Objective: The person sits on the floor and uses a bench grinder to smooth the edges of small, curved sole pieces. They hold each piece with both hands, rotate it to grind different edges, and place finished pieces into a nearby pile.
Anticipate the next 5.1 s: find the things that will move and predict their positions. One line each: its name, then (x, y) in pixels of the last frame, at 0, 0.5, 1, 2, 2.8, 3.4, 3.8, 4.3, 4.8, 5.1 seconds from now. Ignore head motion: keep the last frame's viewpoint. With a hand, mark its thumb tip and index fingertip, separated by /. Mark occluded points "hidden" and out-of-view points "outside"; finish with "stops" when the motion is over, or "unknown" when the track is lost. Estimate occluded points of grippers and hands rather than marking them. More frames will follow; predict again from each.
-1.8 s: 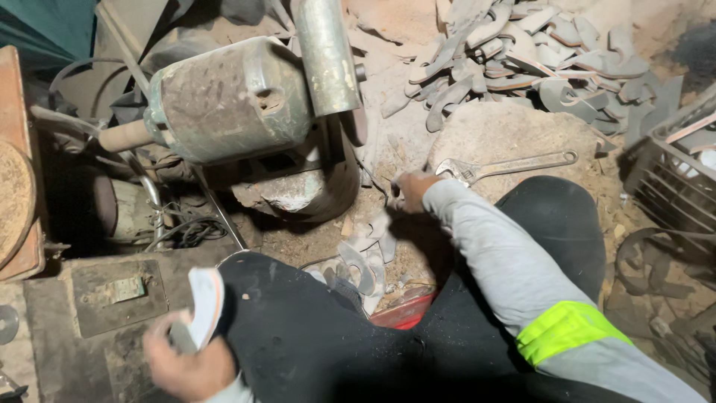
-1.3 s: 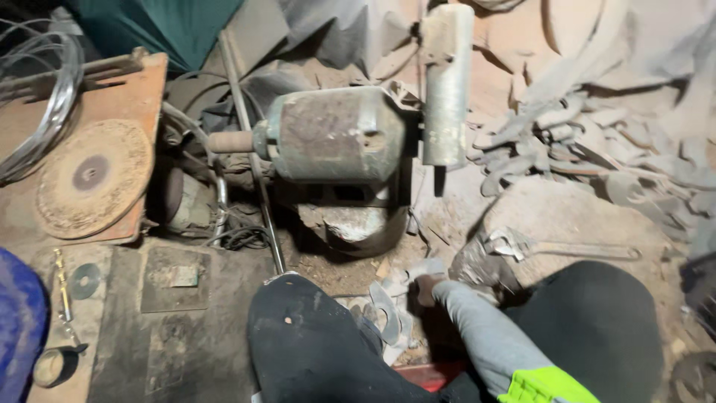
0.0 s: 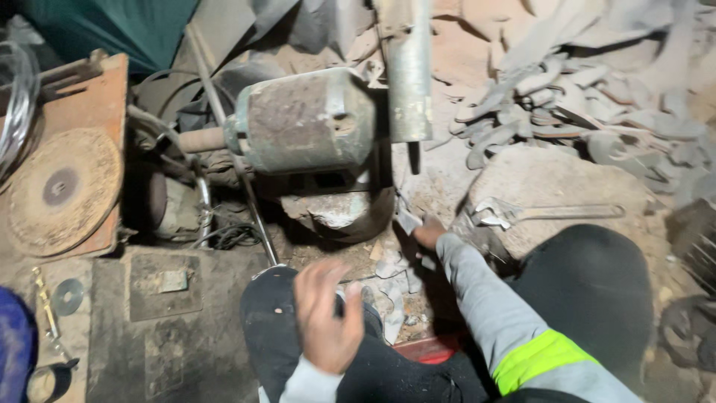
curved grey sole piece with orange-striped edge: (411, 224) (448, 177) (432, 170) (437, 189) (442, 188) (436, 170) (438, 162) (431, 178) (450, 182) (439, 182)
left hand: (353, 288)/(346, 268) (423, 208)/(421, 203) (424, 207)/(432, 218) (432, 231)/(428, 231) (456, 232)/(457, 238) (493, 214)/(491, 226) (491, 209)/(495, 217) (420, 206)/(415, 198) (465, 224)/(448, 202) (457, 210)/(460, 198)
right hand: (405, 230)/(408, 220) (442, 158)/(441, 158) (431, 155)/(431, 150) (438, 177)/(436, 170) (436, 169)/(441, 156) (438, 159)/(440, 155) (440, 155)/(442, 144) (444, 167)/(438, 161) (445, 169)/(460, 161) (442, 157)/(450, 158)

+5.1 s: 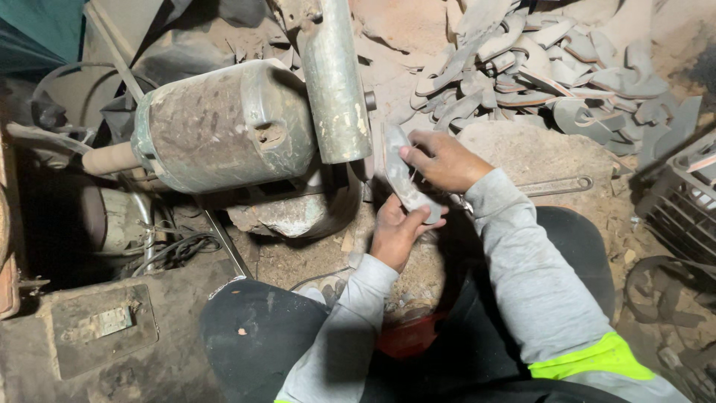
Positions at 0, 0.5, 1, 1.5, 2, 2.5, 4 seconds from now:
curved grey sole piece with orange-striped edge: (402, 177) (397, 176) (397, 165) (401, 181) (397, 161) (398, 168) (405, 147)
left hand: (423, 207)/(425, 193) (420, 199)/(430, 188) (417, 185)/(427, 174) (428, 204)/(437, 197) (418, 178)/(427, 168) (418, 190)/(431, 181) (462, 205)/(467, 215)
right hand: (402, 151)/(411, 149) (392, 153)/(393, 146) (389, 138)/(398, 135) (397, 157)/(406, 156) (387, 128)/(398, 131) (385, 139)/(395, 138) (409, 145)/(420, 143)

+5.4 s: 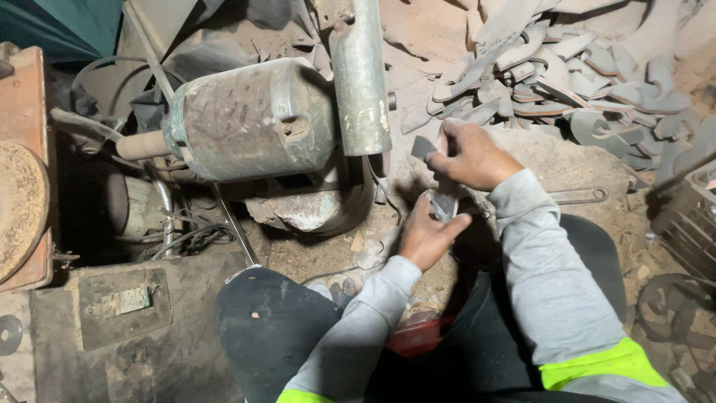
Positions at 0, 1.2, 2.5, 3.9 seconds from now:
curved grey sole piece with orange-striped edge: (443, 186) (410, 143) (407, 112) (409, 172)
left hand: (463, 214)/(433, 191) (497, 163)/(491, 136) (413, 175)/(411, 177) (417, 215)/(425, 207)
right hand: (426, 158)/(444, 146) (412, 142)/(425, 142) (405, 125)/(416, 118) (426, 166)/(427, 169)

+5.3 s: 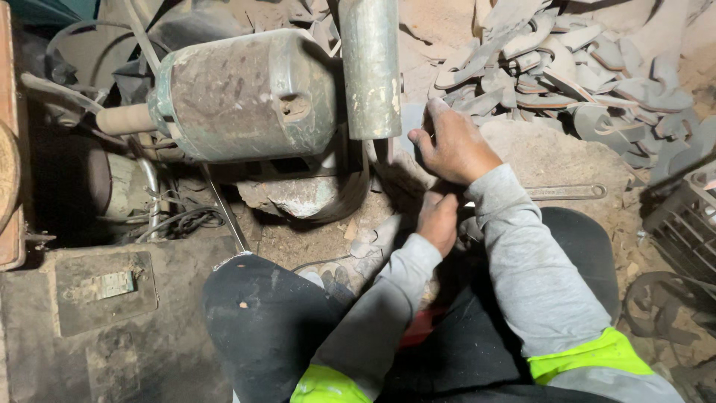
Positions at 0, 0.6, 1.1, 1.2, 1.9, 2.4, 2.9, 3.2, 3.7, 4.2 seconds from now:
curved grey sole piece with orange-striped edge: (412, 125) (413, 96) (410, 104) (409, 123) (401, 166) (399, 159) (403, 176) (403, 165) (403, 135) (402, 136)
left hand: (456, 190)/(452, 194) (421, 170)/(427, 169) (427, 180)/(426, 189) (447, 192)/(448, 201) (398, 207)/(381, 175) (406, 200)/(395, 173) (407, 213)/(398, 186) (407, 205)/(395, 180) (410, 178)/(404, 172) (409, 175)/(406, 166)
right hand: (413, 131)/(431, 121) (411, 107)/(424, 96) (410, 111)/(418, 106) (407, 133)/(425, 121) (413, 158)/(413, 133) (403, 169)/(408, 139) (413, 193)/(417, 170) (410, 181)/(409, 155) (406, 148)/(411, 108) (405, 141)/(409, 101)

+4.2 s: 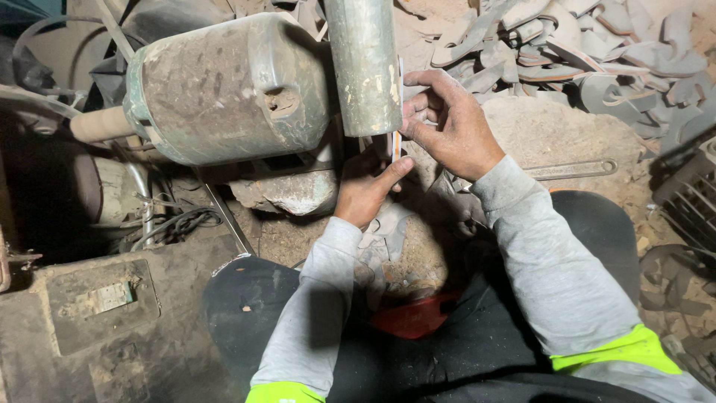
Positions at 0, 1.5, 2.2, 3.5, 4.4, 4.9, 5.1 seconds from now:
curved grey sole piece with orange-striped edge: (398, 121) (396, 149) (407, 163) (395, 148) (414, 160) (425, 153) (420, 155)
left hand: (408, 162)/(404, 152) (408, 177)/(404, 157) (406, 203)/(384, 170) (411, 194)/(405, 166) (405, 198)/(384, 167) (428, 202)/(416, 168) (422, 192)/(423, 171)
right hand: (402, 127)/(404, 83) (399, 138)/(403, 108) (417, 188)/(408, 152) (403, 158)/(406, 127) (431, 175)/(419, 143) (435, 155)/(426, 120) (435, 137)/(445, 118)

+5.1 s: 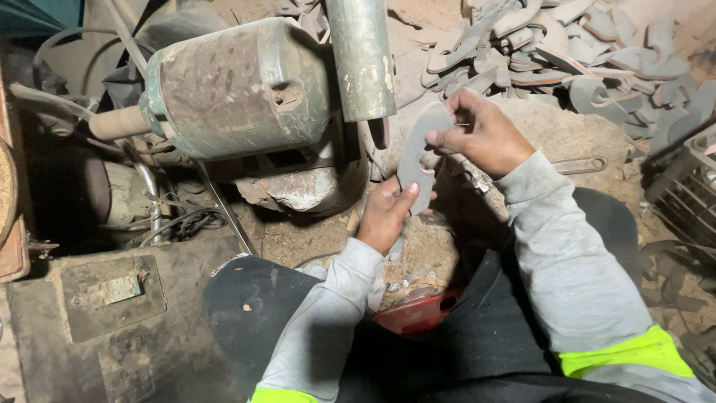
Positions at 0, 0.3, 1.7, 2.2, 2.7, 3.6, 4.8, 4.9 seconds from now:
curved grey sole piece with orange-striped edge: (417, 154) (411, 138) (398, 143) (409, 134) (399, 143) (399, 148) (403, 174) (400, 169)
left hand: (420, 190)/(421, 171) (423, 183)/(403, 152) (407, 175)/(401, 139) (414, 183)/(409, 163) (407, 174)/(403, 148) (409, 183)/(404, 153) (415, 213)/(399, 188) (411, 209)/(393, 183)
right hand: (431, 137)/(441, 120) (421, 149)/(426, 122) (401, 140)/(409, 114) (414, 147)/(411, 112) (403, 141)/(406, 120) (404, 144)/(411, 125) (409, 176)/(405, 146) (413, 174)/(409, 153)

